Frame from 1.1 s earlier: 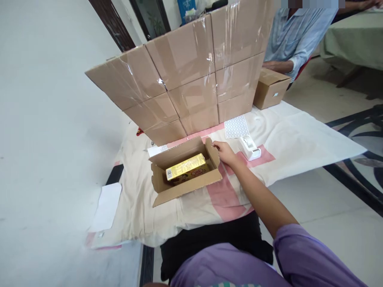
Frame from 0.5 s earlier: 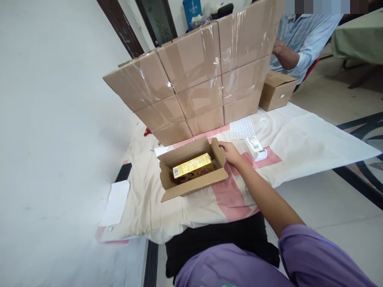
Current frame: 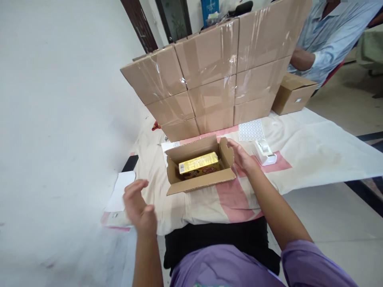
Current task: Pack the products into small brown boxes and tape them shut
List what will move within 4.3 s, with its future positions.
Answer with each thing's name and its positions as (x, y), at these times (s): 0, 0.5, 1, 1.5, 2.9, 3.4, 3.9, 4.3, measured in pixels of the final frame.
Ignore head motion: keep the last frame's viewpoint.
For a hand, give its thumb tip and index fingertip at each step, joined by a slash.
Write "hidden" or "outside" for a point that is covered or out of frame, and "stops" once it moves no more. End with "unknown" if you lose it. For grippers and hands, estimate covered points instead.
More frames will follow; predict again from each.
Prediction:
small brown cardboard box: (200, 166) (203, 168) (204, 167) (207, 168) (192, 162) (190, 161) (184, 163) (184, 163)
left hand: (149, 212)/(143, 182) (176, 188)/(182, 173) (179, 172)/(161, 159) (180, 174)/(187, 166) (190, 169)/(189, 157) (189, 170)/(194, 155) (270, 165)/(271, 138) (277, 162)/(268, 138)
right hand: (234, 145)/(221, 145) (223, 153)/(215, 148) (220, 154)/(213, 145) (224, 150)/(225, 157) (278, 151)/(272, 154) (268, 153)/(269, 156) (267, 151)/(270, 156) (271, 151)/(273, 156)

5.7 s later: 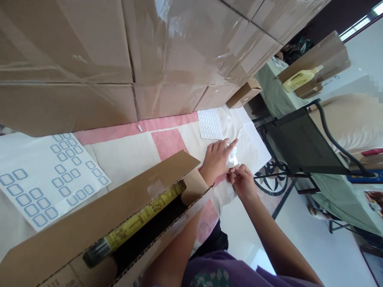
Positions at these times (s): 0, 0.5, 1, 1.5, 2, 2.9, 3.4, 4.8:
small brown cardboard box: (123, 227) (123, 227) (123, 227) (123, 227) (123, 227) (142, 212) (138, 208) (141, 202)
piece of clear tape: hidden hidden (237, 172) (233, 202) outside (95, 255) (91, 250) (147, 183)
left hand: (236, 164)/(237, 140) (235, 166)/(236, 141) (232, 158)/(232, 139) (234, 198)/(235, 203) outside (120, 272)/(93, 242) outside (164, 177)/(139, 141)
right hand: (235, 167)/(241, 176) (234, 170)/(238, 173) (242, 176)/(241, 174) (240, 212)/(237, 210) unknown

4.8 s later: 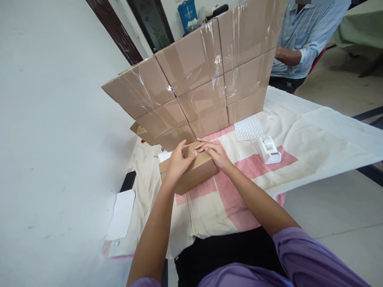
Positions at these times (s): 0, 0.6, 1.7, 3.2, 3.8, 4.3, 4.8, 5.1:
small brown cardboard box: (190, 168) (182, 175) (147, 190) (165, 164) stops
partly used white label sheet: (164, 156) (164, 156) (162, 156) (199, 135) (199, 144) (197, 142) (198, 141) (193, 139)
piece of clear tape: (190, 157) hidden hidden (169, 152) stops
left hand: (196, 153)/(187, 140) (182, 153)/(185, 155) (147, 172)/(149, 175) (209, 154)/(206, 154) (209, 154)/(212, 158) (206, 154)/(211, 155) (208, 154)/(212, 157) (213, 156)/(204, 150)
right hand: (203, 147)/(199, 153) (211, 143)/(208, 144) (168, 170)/(168, 161) (219, 148)/(212, 143) (217, 151)/(221, 152) (219, 145)/(224, 148) (218, 148)/(222, 152) (217, 142)/(220, 150)

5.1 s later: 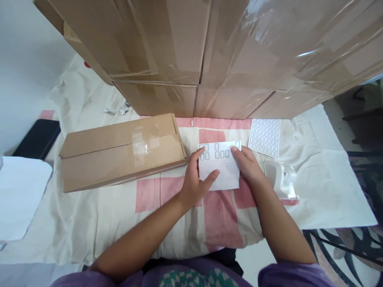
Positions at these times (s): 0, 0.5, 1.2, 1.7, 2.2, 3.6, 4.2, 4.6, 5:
small brown cardboard box: (124, 152) (124, 152) (124, 152) (124, 152) (124, 152) (124, 152) (124, 152) (145, 161) (147, 161)
small white sticker: hidden hidden hidden hidden hidden (211, 170) (217, 164) (203, 168) (195, 165)
left hand: (216, 170)/(204, 149) (212, 165)/(202, 146) (209, 164)/(203, 148) (209, 165)/(205, 148) (211, 167)/(209, 149) (210, 171)/(213, 170) (165, 163)/(163, 140) (173, 159)/(159, 133) (174, 158)/(162, 132)
right hand: (230, 147)/(223, 156) (223, 157)/(220, 157) (227, 148)/(225, 159) (272, 136)/(246, 141) (252, 135)/(243, 142) (214, 173)/(214, 166) (219, 165)/(214, 164) (201, 170)/(195, 168) (199, 169)/(192, 167)

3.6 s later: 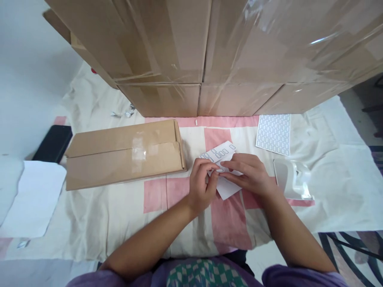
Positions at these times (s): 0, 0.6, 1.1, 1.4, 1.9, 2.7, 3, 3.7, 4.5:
small brown cardboard box: (126, 154) (126, 154) (153, 163) (155, 163) (155, 160) (156, 162) (157, 164) (154, 162) (154, 162)
partly used white label sheet: (224, 167) (225, 166) (225, 166) (225, 166) (225, 166) (225, 166) (219, 169) (223, 171) (242, 193)
small white sticker: (217, 170) (222, 163) (208, 167) (199, 165) (197, 168) (197, 169) (200, 164) stops
left hand: (216, 171)/(219, 170) (171, 165)/(167, 141) (178, 160)/(163, 134) (179, 159)/(167, 133) (178, 157)/(166, 132) (178, 160)/(167, 134) (176, 160)/(169, 134) (228, 207)/(232, 205) (227, 184)/(228, 181)
right hand: (221, 173)/(220, 166) (226, 164)/(220, 163) (207, 170)/(201, 169) (204, 169)/(198, 167) (201, 177)/(196, 178) (200, 174)/(199, 169) (224, 151)/(230, 138) (235, 157)/(239, 141) (235, 181)/(237, 167)

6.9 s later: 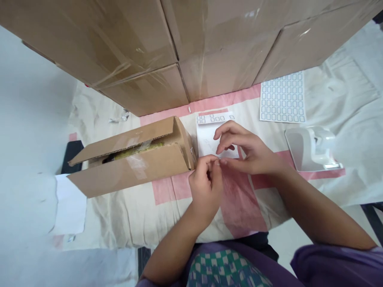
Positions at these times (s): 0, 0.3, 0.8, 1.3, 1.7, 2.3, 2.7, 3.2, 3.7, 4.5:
small brown cardboard box: (134, 158) (134, 158) (134, 158) (151, 166) (150, 169) (151, 169) (151, 168) (154, 169) (159, 167) (162, 178)
piece of clear tape: (136, 163) (136, 163) (142, 168) (147, 173) (150, 178) (151, 177) hidden hidden hidden hidden
small white sticker: (193, 151) (193, 151) (193, 151) (193, 172) (193, 176) (193, 176) (193, 177) (194, 177) hidden hidden
small white sticker: (218, 159) (219, 158) (212, 148) (195, 167) (195, 172) (194, 172) (194, 173) (193, 173) hidden hidden
left hand: (217, 162)/(218, 164) (218, 161)/(219, 160) (134, 153)/(107, 114) (146, 160)/(150, 133) (148, 165)/(151, 135) (152, 167)/(154, 135) (155, 171)/(156, 137) (158, 171)/(157, 140) (162, 161)/(157, 140) (162, 161)/(164, 162)
right hand: (220, 162)/(218, 157) (222, 159)/(222, 160) (214, 153)/(212, 151) (197, 171)/(198, 170) (195, 174)/(196, 174) (194, 174)/(197, 174) (192, 177)/(196, 175) (194, 177)/(202, 169) (205, 175)/(195, 147) (205, 191)/(205, 139)

